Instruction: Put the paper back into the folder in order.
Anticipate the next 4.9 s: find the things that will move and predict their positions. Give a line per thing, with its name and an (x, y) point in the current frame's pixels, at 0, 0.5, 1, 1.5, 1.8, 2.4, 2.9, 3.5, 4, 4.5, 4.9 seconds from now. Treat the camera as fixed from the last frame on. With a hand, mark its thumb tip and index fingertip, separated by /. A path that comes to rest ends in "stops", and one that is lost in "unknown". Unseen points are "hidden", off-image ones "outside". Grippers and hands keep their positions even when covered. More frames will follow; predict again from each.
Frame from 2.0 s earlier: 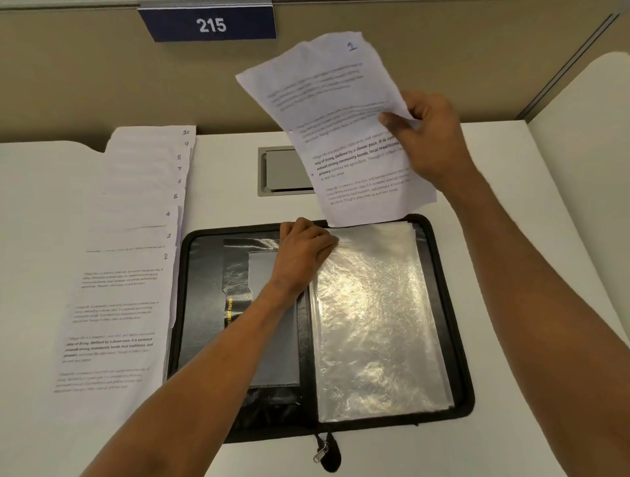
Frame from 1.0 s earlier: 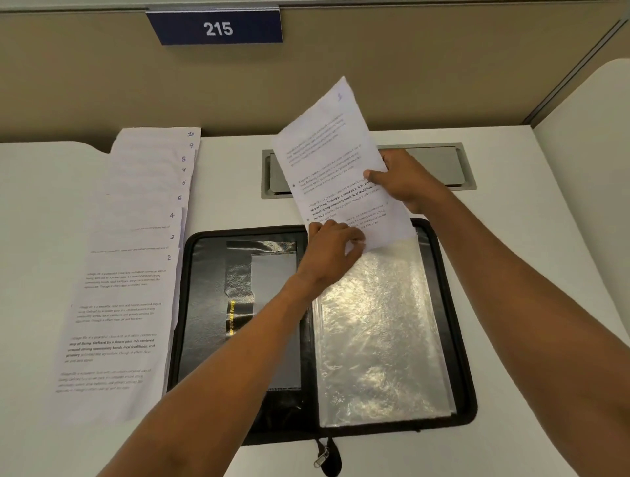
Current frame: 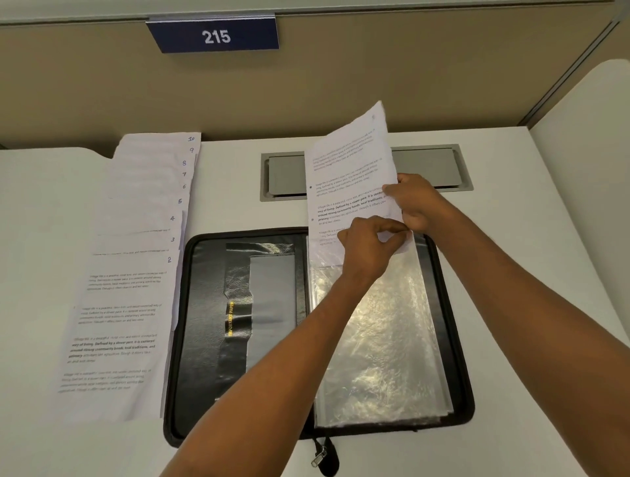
printed sheet numbered 1: (352, 192) (355, 204) (355, 226) (362, 231) (362, 242) (364, 263) (361, 267) (360, 283) (364, 300) (365, 321) (368, 334)
left hand: (405, 230)/(406, 228) (406, 228)/(407, 227) (402, 224)/(397, 218) (313, 180)/(298, 163) (307, 190)/(309, 186) (311, 217)/(309, 210) (346, 196)/(354, 194) (345, 213)/(347, 210) (352, 225)/(352, 227) (356, 249)/(355, 241) (365, 251)/(367, 248)
right hand: (384, 188)/(376, 183) (383, 204)/(382, 196) (381, 214)/(381, 209) (385, 217)/(381, 205) (389, 202)/(386, 196) (397, 234)/(397, 212) (370, 314)/(378, 284) (364, 311)/(376, 279) (351, 323)/(361, 290) (366, 317)/(377, 284) (368, 321)/(379, 289)

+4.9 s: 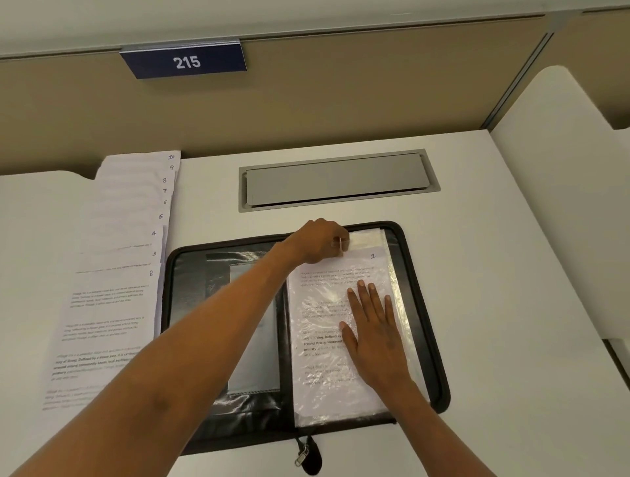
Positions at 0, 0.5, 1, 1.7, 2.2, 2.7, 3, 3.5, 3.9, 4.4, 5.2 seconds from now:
printed sheet numbered 1: (345, 332) (348, 331) (350, 324) (349, 329) (299, 345) (217, 353) (230, 345) stops
clear plastic sleeve: (350, 327) (350, 327) (351, 322) (350, 325) (304, 340) (216, 353) (230, 341) stops
left hand: (340, 254)/(341, 250) (363, 248)/(360, 247) (369, 223)/(370, 226) (328, 334)/(318, 302) (274, 317)/(292, 319) (179, 331)/(174, 349) (183, 345)/(180, 326) (212, 358)/(215, 328) (197, 363)/(195, 332) (99, 372)/(88, 344) (93, 381)/(89, 353)
right hand: (344, 320)/(354, 288) (367, 308)/(380, 280) (382, 305)/(389, 292) (394, 368)/(402, 366) (308, 378)/(309, 373) (200, 388)/(204, 376) (252, 358)/(260, 323) (211, 400)/(223, 361) (204, 400)/(221, 361) (133, 376)/(151, 346) (130, 367)/(132, 362)

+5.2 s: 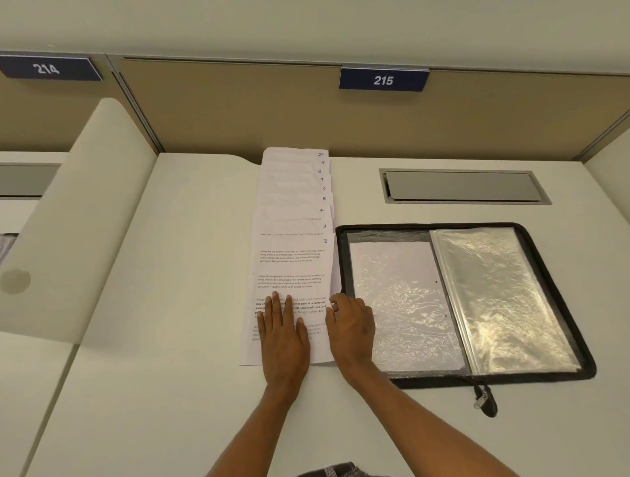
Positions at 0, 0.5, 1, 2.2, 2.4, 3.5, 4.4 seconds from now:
printed sheet numbered 2: (290, 296) (289, 296) (305, 305) (484, 270) (509, 268) (539, 130) (461, 185)
left hand: (295, 319)/(284, 297) (296, 319)/(284, 297) (289, 308)/(274, 287) (433, 253)/(439, 251) (443, 236)/(445, 229) (462, 236)/(459, 236) (470, 226)/(466, 227)
right hand: (329, 310)/(332, 305) (325, 310)/(330, 303) (353, 316)/(348, 310) (513, 274)/(504, 261) (533, 268)/(525, 261) (569, 146)/(563, 141) (481, 182)/(473, 179)

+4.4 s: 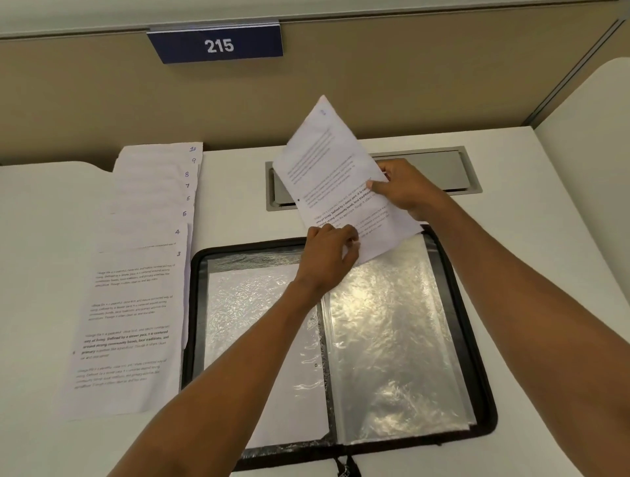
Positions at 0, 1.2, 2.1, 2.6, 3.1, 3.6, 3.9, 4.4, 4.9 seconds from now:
printed sheet numbered 2: (346, 187) (371, 216) (366, 232) (365, 231) (371, 240) (376, 256) (373, 285) (379, 321) (383, 337)
left hand: (356, 243)/(355, 242) (392, 225)/(391, 216) (318, 225)/(311, 222) (314, 221)/(312, 212) (348, 190)/(338, 164) (364, 189)/(361, 190) (358, 210)/(358, 214) (379, 247)/(375, 238) (378, 254)/(380, 247)
right hand: (365, 183)/(360, 178) (397, 221)/(391, 213) (400, 214)/(400, 209) (408, 247)/(413, 239) (412, 250)/(419, 236) (354, 307)/(366, 275) (357, 301)/(371, 268) (362, 306)/(376, 273) (364, 314)/(379, 280)

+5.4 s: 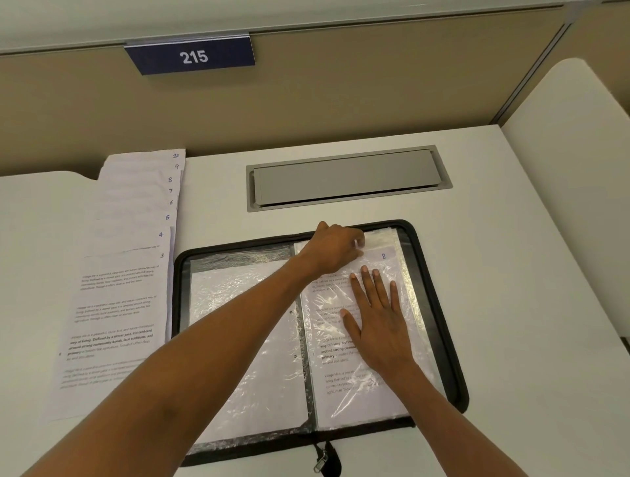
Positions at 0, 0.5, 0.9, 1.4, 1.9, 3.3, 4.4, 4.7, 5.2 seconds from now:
printed sheet numbered 2: (359, 332) (360, 334) (360, 334) (359, 336) (322, 351) (254, 345) stops
clear plastic sleeve: (365, 328) (365, 328) (365, 328) (360, 331) (321, 341) (255, 339) stops
left hand: (360, 249)/(358, 245) (363, 245)/(368, 232) (335, 325)/(334, 297) (336, 346)/(329, 314) (325, 328)/(324, 322) (226, 367)/(228, 335) (110, 387)/(100, 355) stops
right hand: (346, 307)/(358, 274) (371, 313)/(388, 282) (394, 344)/(411, 321) (420, 346)/(424, 346) (328, 380)/(333, 377) (210, 415)/(224, 369) (150, 359)/(157, 356) (150, 355)/(153, 362) (146, 360)/(148, 364)

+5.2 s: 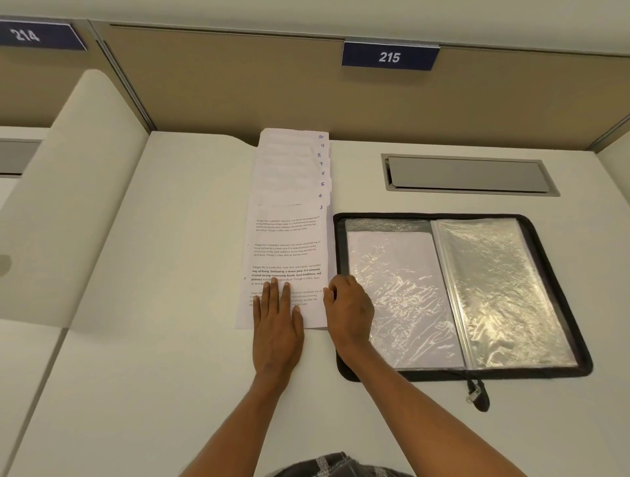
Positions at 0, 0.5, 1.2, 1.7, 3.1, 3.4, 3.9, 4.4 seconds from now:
printed sheet numbered 3: (285, 264) (286, 264) (346, 263) (426, 281) (558, 213) (568, 166) (538, 119) (467, 152)
left hand: (292, 307)/(281, 282) (293, 309)/(281, 283) (300, 265)/(284, 254) (395, 276)/(392, 270) (457, 222)/(457, 222) (460, 224)/(458, 223) (464, 226)/(465, 224) (467, 224)/(465, 220)
right hand: (327, 290)/(331, 292) (321, 290)/(326, 277) (396, 296)/(393, 284) (484, 295)/(478, 283) (590, 224)/(589, 211) (600, 186)/(599, 173) (584, 135)/(574, 132) (513, 150)/(509, 153)

